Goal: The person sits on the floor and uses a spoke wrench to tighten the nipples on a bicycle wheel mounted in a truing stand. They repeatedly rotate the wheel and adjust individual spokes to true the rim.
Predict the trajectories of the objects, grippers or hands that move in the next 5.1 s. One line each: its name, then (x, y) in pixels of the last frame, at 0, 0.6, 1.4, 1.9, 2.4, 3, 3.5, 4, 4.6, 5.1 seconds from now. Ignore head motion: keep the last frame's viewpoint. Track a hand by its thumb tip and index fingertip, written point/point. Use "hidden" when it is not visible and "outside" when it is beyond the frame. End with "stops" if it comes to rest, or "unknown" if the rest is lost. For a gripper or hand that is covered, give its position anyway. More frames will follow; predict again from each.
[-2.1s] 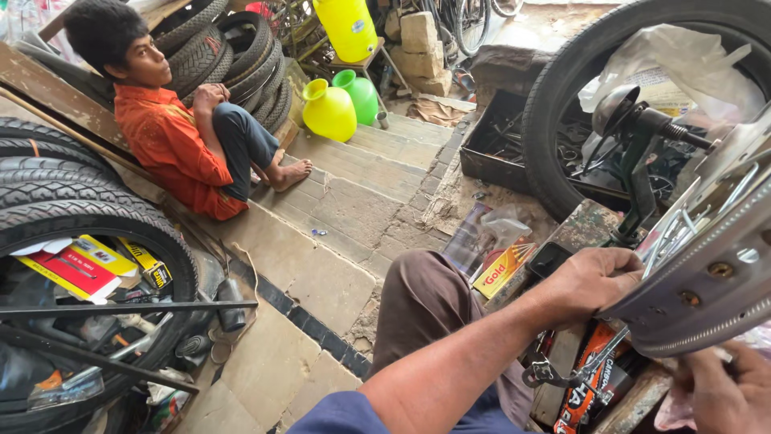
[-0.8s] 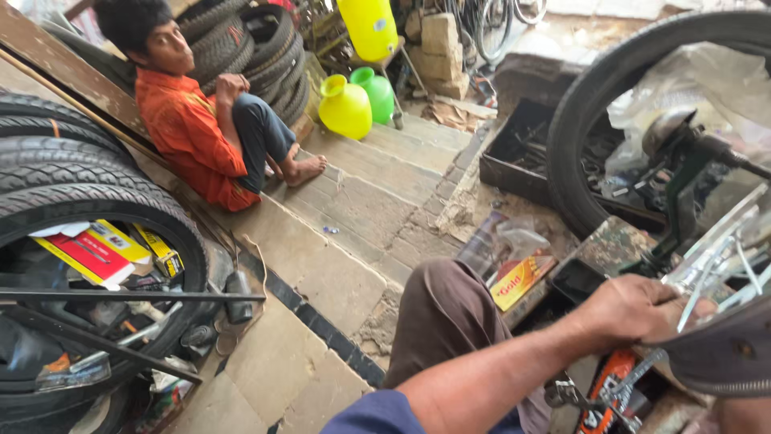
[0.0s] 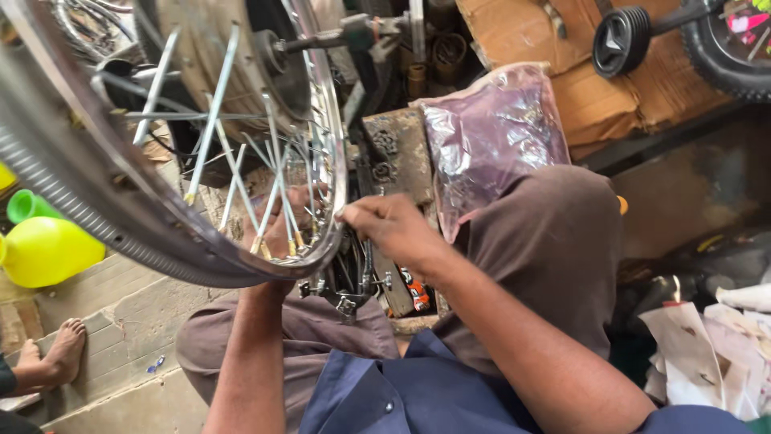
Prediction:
chrome spoked wheel: (199, 102) (211, 103) (215, 106) (226, 109) (226, 120) (225, 109) (223, 106) (231, 75) (244, 90) (235, 80)
small metal spoke wrench: (339, 216) (327, 174) (376, 215) (345, 195) (343, 211) (377, 183) (347, 205) (354, 198) (362, 191) hidden
left hand: (307, 199)/(322, 193) (313, 176)/(324, 170) (312, 194)/(323, 197) (322, 177)/(334, 171) (312, 184)/(326, 174) (310, 187)/(327, 184) (312, 189)/(329, 189) (297, 169)/(312, 190) (333, 178)/(346, 177) (306, 176)/(316, 191)
right hand: (343, 209)/(341, 227) (342, 191)/(331, 169) (385, 153)/(379, 192) (353, 195)/(347, 193) (360, 150)/(362, 142) (396, 158)/(383, 175) (352, 205)/(347, 204) (359, 135)/(348, 152) (374, 188)/(361, 190) (363, 118)/(354, 146)

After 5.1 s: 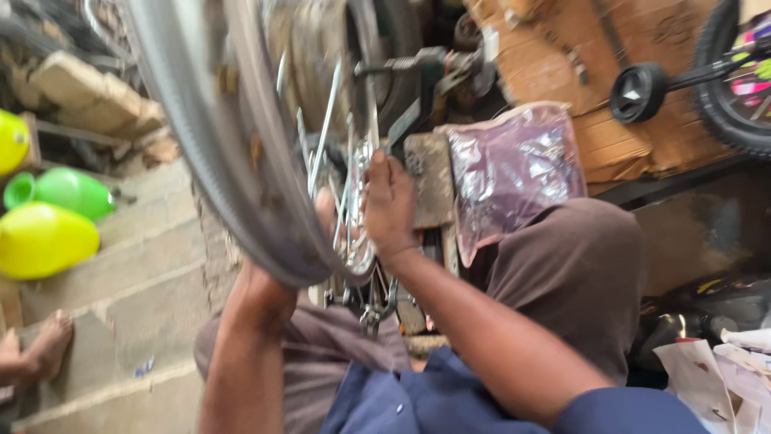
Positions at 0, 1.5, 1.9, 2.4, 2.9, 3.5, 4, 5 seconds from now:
chrome spoked wheel: (265, 108) (270, 114) (277, 118) (268, 102) (282, 107) (278, 121) (283, 127) (295, 109)
small metal spoke wrench: hidden (416, 226) (376, 221) (380, 225) (384, 229) (382, 224) (377, 234) (398, 223)
left hand: (324, 208)/(331, 223) (351, 212)/(366, 214) (357, 208)/(362, 206) (355, 201)/(364, 216) (362, 206)/(367, 204) (361, 211)/(362, 212) (360, 212)/(364, 203) (374, 200)/(375, 196)
right hand: (383, 153)/(371, 179) (453, 196)/(433, 207) (383, 216)/(375, 222) (382, 149)/(375, 171) (391, 229)/(385, 227) (381, 230)/(381, 220) (394, 159)/(382, 188) (405, 226)/(401, 218)

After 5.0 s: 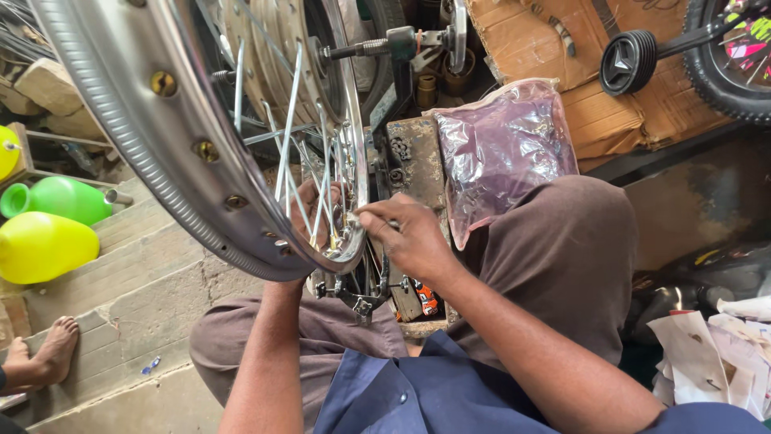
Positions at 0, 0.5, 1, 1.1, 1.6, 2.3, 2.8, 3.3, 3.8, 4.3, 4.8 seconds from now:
chrome spoked wheel: (241, 102) (238, 98) (242, 98) (242, 93) (257, 99) (239, 92) (240, 94) (257, 98) (247, 82) (244, 88) (254, 83)
small metal spoke wrench: (355, 217) (357, 209) (384, 208) (418, 190) (364, 198) hidden hidden (409, 215) (395, 220) (377, 226) (353, 234)
left hand: (333, 193)/(337, 189) (336, 193)/(337, 193) (329, 186)/(340, 178) (327, 179)/(344, 173) (339, 183)/(340, 168) (345, 184)/(346, 171) (349, 182)/(347, 167) (326, 216)/(341, 225) (338, 208)/(341, 195) (332, 206)/(333, 199) (328, 207)/(336, 214)
right hand: (363, 220)/(360, 211) (372, 172)/(372, 169) (391, 139)/(384, 148) (420, 163)/(407, 184) (371, 195)/(360, 192) (383, 196)/(381, 193) (381, 225)/(377, 219) (436, 228)/(430, 216) (383, 217)/(388, 214) (378, 229)/(358, 232) (374, 232)/(363, 211)

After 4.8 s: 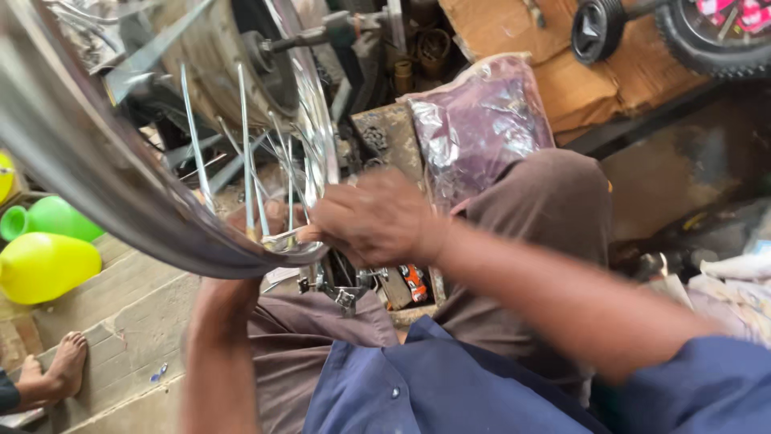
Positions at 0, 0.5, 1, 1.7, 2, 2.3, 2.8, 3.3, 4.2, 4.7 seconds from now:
chrome spoked wheel: (193, 102) (194, 101) (209, 110) (235, 98) (245, 103) (248, 103) (248, 103) (240, 95) (251, 103) (233, 138)
small metal spoke wrench: (284, 235) (317, 215) (325, 212) (335, 207) (331, 206) (341, 207) (341, 204) (341, 213) (371, 155) (353, 162)
left hand: (276, 210)/(290, 215) (302, 186)/(314, 177) (304, 189)/(311, 179) (316, 181)/(325, 169) (305, 193)/(311, 180) (322, 210)/(317, 189) (313, 200)/(312, 180) (318, 218)/(321, 202) (17, 13)/(55, 48) (321, 289)/(316, 272)
right hand: (303, 231)/(294, 213) (341, 222)/(347, 218) (331, 223)/(341, 219) (349, 213)/(360, 209) (351, 212)/(353, 206) (373, 212)/(365, 205) (369, 208)/(368, 203) (345, 220)/(359, 216) (380, 165)/(381, 159) (364, 166)/(371, 163)

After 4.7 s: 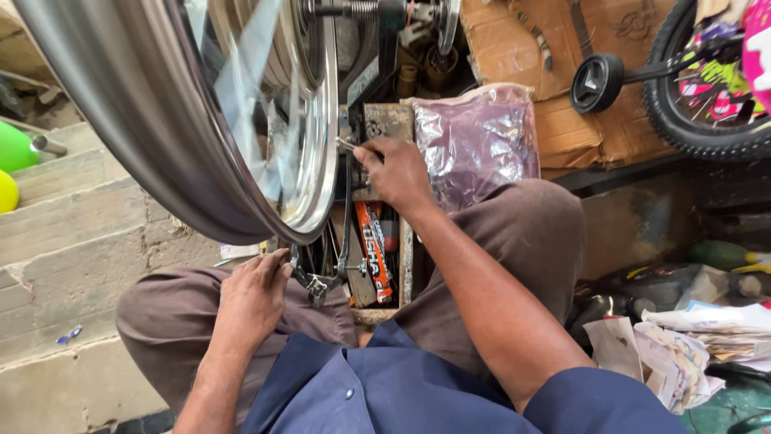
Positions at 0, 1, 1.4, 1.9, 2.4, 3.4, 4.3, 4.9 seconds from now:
chrome spoked wheel: (223, 78) (223, 78) (231, 95) stops
left hand: (286, 270)/(283, 252) (301, 267)/(292, 245) (304, 241)/(286, 221) (284, 233)/(273, 219) (283, 235)/(275, 225) (140, 236)/(142, 223) (145, 228)/(135, 213) (150, 229)/(135, 208)

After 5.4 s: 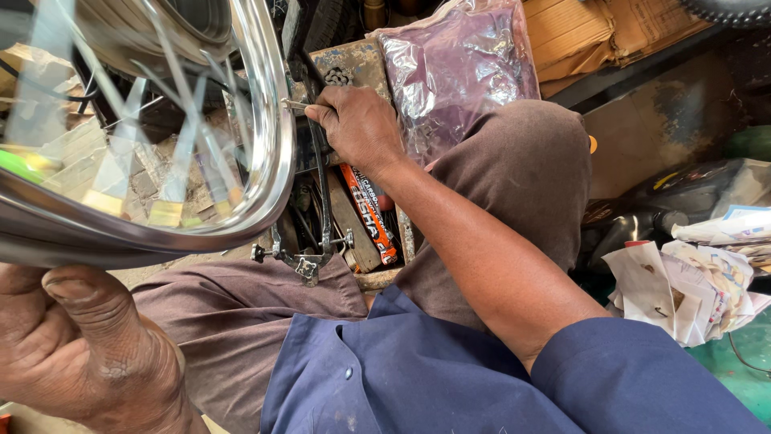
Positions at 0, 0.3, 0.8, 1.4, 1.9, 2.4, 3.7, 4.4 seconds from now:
chrome spoked wheel: (145, 84) (144, 84) (136, 76) (118, 66) (68, 11) (61, 14) outside outside
small metal spoke wrench: (294, 105) (294, 105) (293, 105) (290, 105) (294, 118) (276, 140) hidden (324, 103)
left hand: (71, 274)/(37, 254) (77, 273)/(40, 253) (225, 233)/(218, 216) (217, 206)/(224, 194) (235, 115)/(255, 105) (220, 96)/(252, 116) (251, 100)/(253, 76) (273, 100)/(275, 99)
right hand: (306, 110)/(319, 116) (306, 110)/(320, 117) (305, 109)/(317, 119) (300, 109)/(316, 119) (305, 114)/(306, 117) (290, 141)/(286, 132) (310, 121)/(307, 116) (303, 129)/(296, 125)

